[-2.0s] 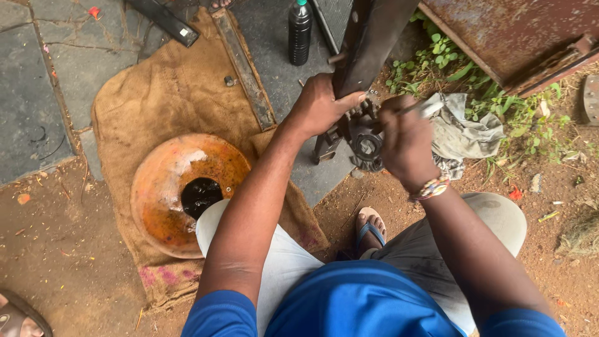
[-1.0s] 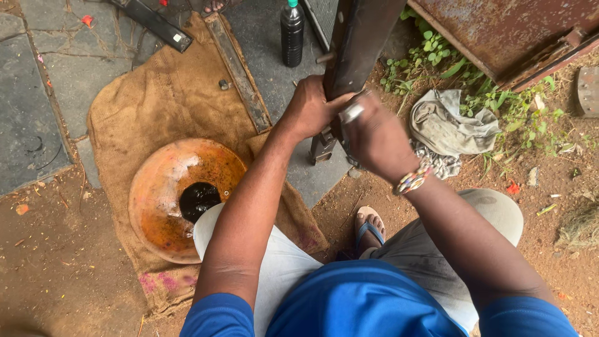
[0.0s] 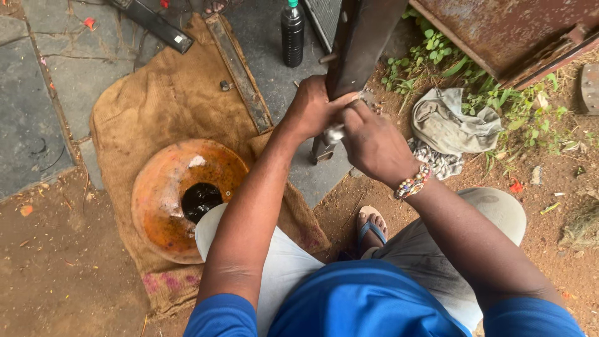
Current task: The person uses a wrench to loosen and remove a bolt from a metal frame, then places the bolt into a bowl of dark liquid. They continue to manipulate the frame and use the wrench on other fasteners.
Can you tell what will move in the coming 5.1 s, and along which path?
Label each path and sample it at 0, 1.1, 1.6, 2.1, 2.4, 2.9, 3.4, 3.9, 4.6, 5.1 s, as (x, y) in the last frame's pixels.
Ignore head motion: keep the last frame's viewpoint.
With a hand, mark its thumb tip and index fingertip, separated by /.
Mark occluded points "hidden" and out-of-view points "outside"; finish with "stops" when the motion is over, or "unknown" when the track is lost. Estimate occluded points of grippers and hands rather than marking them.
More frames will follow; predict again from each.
silver ring wrench: (338, 132) (350, 125) (422, 90) (417, 99) (422, 87) (368, 129) (422, 96) (412, 107) (402, 95) (368, 102)
right hand: (351, 128)/(355, 123) (357, 127)/(359, 116) (407, 88)/(400, 95) (392, 98)/(390, 104) (413, 83)/(404, 91) (363, 123)/(365, 123) (406, 92)/(400, 100) (389, 106)/(385, 110) (385, 93)/(379, 101) (354, 108)/(357, 112)

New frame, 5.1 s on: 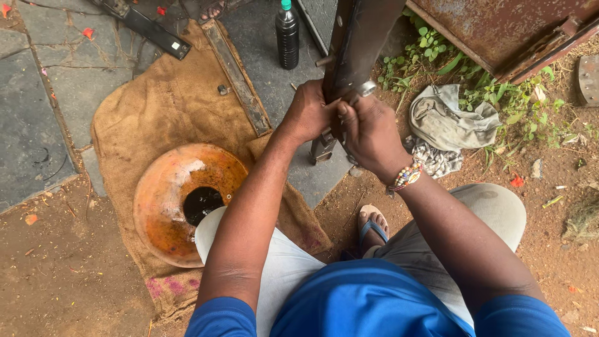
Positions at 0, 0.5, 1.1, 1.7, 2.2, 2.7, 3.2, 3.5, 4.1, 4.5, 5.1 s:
silver ring wrench: (357, 97) (409, 87) (373, 85) (400, 90) (374, 105) (369, 116) (403, 90) (392, 89) (403, 89) (390, 93) (402, 92)
left hand: (352, 97)/(340, 103) (351, 95)/(344, 96) (349, 95)/(343, 101) (352, 95)/(343, 98) (349, 96)/(340, 104) (355, 98)/(345, 104) (353, 95)/(344, 98) (351, 93)/(344, 94) (352, 96)/(349, 93) (350, 99)/(340, 104) (350, 95)/(347, 94)
right hand: (342, 105)/(346, 108) (408, 82)/(395, 92) (358, 93)/(358, 102) (399, 84)/(386, 93) (353, 104)/(353, 113) (359, 110)/(362, 116) (402, 85)/(388, 95) (373, 88)/(368, 99) (400, 81)/(386, 92) (363, 93)/(359, 105) (403, 85)/(389, 95)

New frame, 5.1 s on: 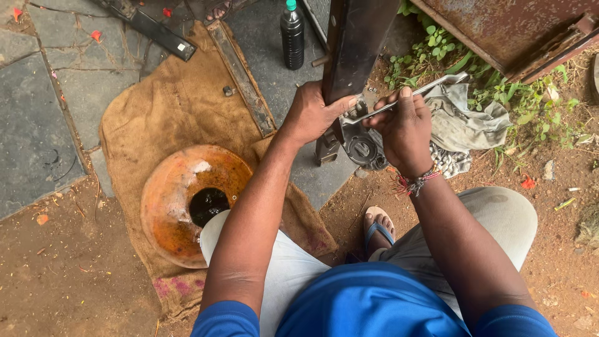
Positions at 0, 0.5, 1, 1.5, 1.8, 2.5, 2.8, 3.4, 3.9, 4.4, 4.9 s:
silver ring wrench: (408, 95) (397, 103) (408, 91) (402, 95) (412, 96) (411, 97) (408, 94) (400, 105) (402, 97) (372, 115) (407, 97)
dark metal frame with bracket: (349, 62) (350, 65) (354, 63) (361, 63) (350, 61) (346, 61) (355, 64) (358, 64) (360, 66) (363, 66) (357, 64)
right hand: (409, 89)/(395, 99) (375, 103)/(371, 115) (395, 88)/(384, 98) (385, 96)/(379, 105) (410, 90)/(395, 100) (401, 94)/(389, 103) (404, 86)/(389, 97) (393, 102)/(384, 111) (378, 100)/(373, 111) (358, 115)/(359, 126) (409, 87)/(393, 98)

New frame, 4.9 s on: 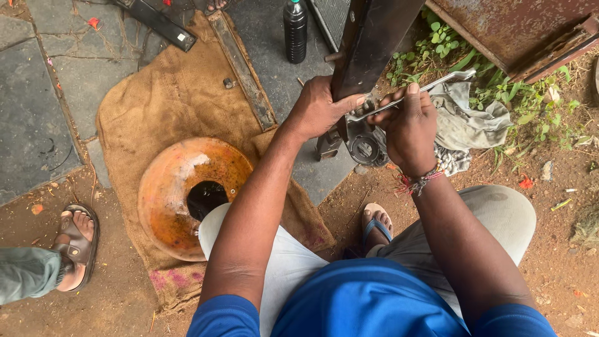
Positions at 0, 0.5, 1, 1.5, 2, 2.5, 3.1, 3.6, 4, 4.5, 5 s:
silver ring wrench: (412, 95) (412, 92) (430, 82) (425, 84) (361, 115) (427, 91) (353, 135) (423, 89) (398, 128) (401, 101) (410, 110)
right hand: (415, 85)/(398, 96) (399, 90)/(387, 103) (420, 80)/(408, 92) (410, 81)/(401, 91) (358, 112)/(367, 117) (427, 83)/(410, 94) (351, 126)/(359, 124) (397, 87)/(390, 100) (373, 117)/(376, 125) (374, 102)/(377, 111) (396, 105)/(388, 113)

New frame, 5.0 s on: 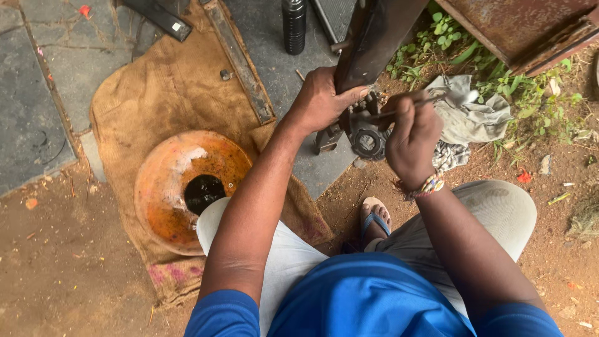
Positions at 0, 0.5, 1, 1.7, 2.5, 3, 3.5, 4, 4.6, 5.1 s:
silver ring wrench: (416, 105) (438, 85) (412, 127) (418, 100) (443, 76) (456, 90) (460, 82) (421, 92) (452, 88) (404, 109)
dark metal frame with bracket: (366, 51) (372, 54) (365, 54) (365, 55) (370, 55) (365, 52) (369, 55) (381, 59) (371, 57) (369, 58)
right hand: (403, 99)/(394, 107) (406, 86)/(399, 95) (386, 113)/(386, 119) (389, 105)/(385, 112) (407, 80)/(394, 93) (414, 91)/(400, 101) (414, 85)/(397, 96) (390, 100)/(380, 109) (431, 90)/(415, 99) (370, 105)/(370, 111)

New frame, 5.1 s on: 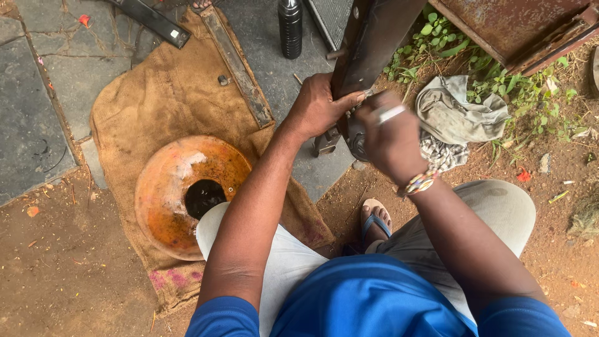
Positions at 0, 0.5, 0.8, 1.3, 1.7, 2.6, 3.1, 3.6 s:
silver ring wrench: (380, 118) (429, 87) (419, 93) (427, 86) (447, 98) (394, 96) (387, 94) (387, 94)
dark metal frame with bracket: (363, 57) (366, 57) (364, 57) (365, 56) (357, 70) (348, 45) (346, 40) (335, 43)
light grey rag: (461, 113) (461, 113) (461, 113) (461, 113) (461, 113) (461, 113) (461, 113) (534, 7)
left hand: (363, 94)/(351, 97) (365, 95)/(353, 97) (364, 94)/(352, 96) (364, 94)/(354, 94) (365, 94)/(357, 93) (367, 77)/(364, 71) (368, 89)/(363, 84) (366, 100)/(362, 90)
right hand: (365, 105)/(366, 111) (422, 84)/(407, 96) (392, 95)/(388, 102) (404, 89)/(395, 100) (451, 87)/(432, 98) (355, 132)/(356, 137) (390, 123)/(397, 120) (448, 104)/(450, 103)

